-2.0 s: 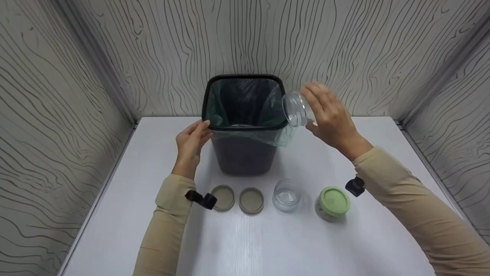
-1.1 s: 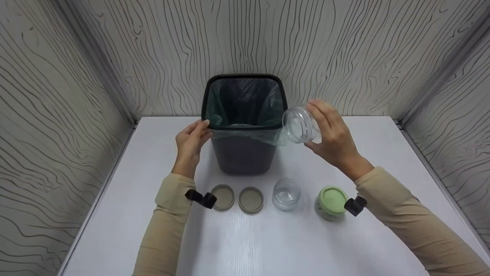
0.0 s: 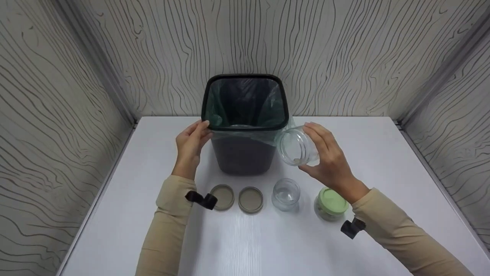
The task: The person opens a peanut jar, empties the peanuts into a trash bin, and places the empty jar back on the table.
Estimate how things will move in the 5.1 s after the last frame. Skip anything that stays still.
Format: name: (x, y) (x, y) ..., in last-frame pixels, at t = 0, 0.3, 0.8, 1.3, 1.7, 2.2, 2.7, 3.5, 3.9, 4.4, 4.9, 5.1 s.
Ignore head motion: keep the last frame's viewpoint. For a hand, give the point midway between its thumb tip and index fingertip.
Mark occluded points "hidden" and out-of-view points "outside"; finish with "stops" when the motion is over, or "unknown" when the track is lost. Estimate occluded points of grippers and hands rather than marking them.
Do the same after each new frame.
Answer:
empty clear jar: (297, 147) (296, 154) (295, 161) (293, 172) (290, 176) (283, 184) (275, 192) (262, 205) (255, 212) (246, 221) (243, 223) (239, 227)
right hand: (307, 152) (306, 158) (303, 166) (299, 176) (294, 181) (286, 190) (278, 200) (265, 212) (258, 219) (249, 227) (245, 230) (243, 232)

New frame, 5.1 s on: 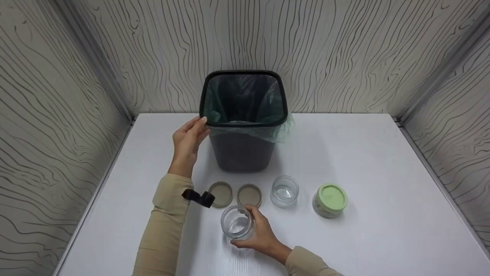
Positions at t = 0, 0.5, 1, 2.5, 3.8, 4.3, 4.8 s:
empty clear jar: (237, 224) (231, 227) (225, 229) stops
left hand: (210, 125) (209, 125) (209, 126) (209, 125) (209, 127) (211, 140) (221, 158)
right hand: (241, 229) (235, 234) (229, 237) (224, 233) (227, 233) (230, 231) (239, 224)

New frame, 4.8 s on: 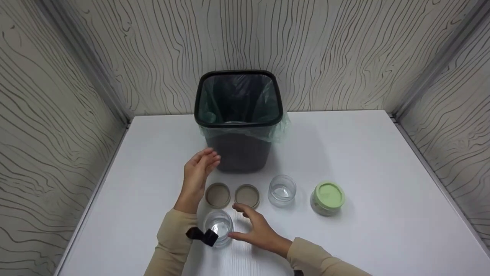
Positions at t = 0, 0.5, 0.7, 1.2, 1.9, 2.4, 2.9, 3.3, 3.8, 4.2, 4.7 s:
left hand: (217, 159) (230, 174) (234, 178) (238, 185) (241, 188) (243, 191) (247, 195) (249, 198) stops
right hand: (237, 225) (250, 223) (254, 223) (268, 216) (297, 200) (308, 197) (318, 197) (322, 199) (327, 202) stops

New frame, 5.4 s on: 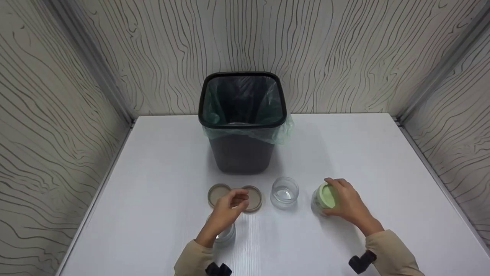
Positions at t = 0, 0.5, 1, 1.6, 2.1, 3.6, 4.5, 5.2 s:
clear jar with peanuts: (322, 202) (322, 198) (312, 195) (294, 197) (279, 201) (265, 203) stops
green jar lid: (328, 196) (329, 195) (322, 193) (304, 194) (288, 197) (276, 198) stops
left hand: (255, 204) (257, 204) (261, 205) (271, 209) (280, 211) (276, 208) (274, 211) (272, 211)
right hand: (330, 202) (329, 201) (320, 198) (301, 201) (287, 204) (274, 203) stops

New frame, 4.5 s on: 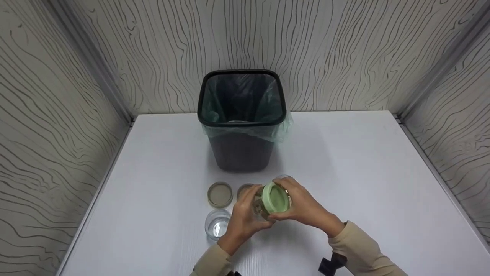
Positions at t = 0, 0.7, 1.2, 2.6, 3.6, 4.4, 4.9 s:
clear jar with peanuts: (265, 203) (263, 202) (265, 204) (262, 202) (258, 186) (253, 183) (251, 181)
green jar lid: (276, 198) (275, 199) (277, 203) (280, 198) (284, 186) (284, 196) (282, 203)
left hand: (274, 209) (272, 209) (275, 210) (272, 208) (265, 193) (260, 190) (257, 189)
right hand: (276, 205) (275, 203) (277, 209) (278, 205) (282, 193) (284, 205) (282, 211)

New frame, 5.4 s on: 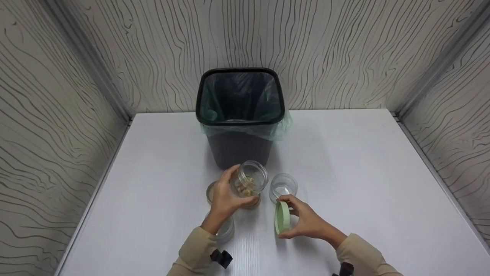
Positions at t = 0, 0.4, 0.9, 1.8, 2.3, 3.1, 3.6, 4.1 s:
right hand: (283, 223) (286, 224) (286, 228) (286, 228) (288, 231) (287, 232) (291, 229) (302, 203)

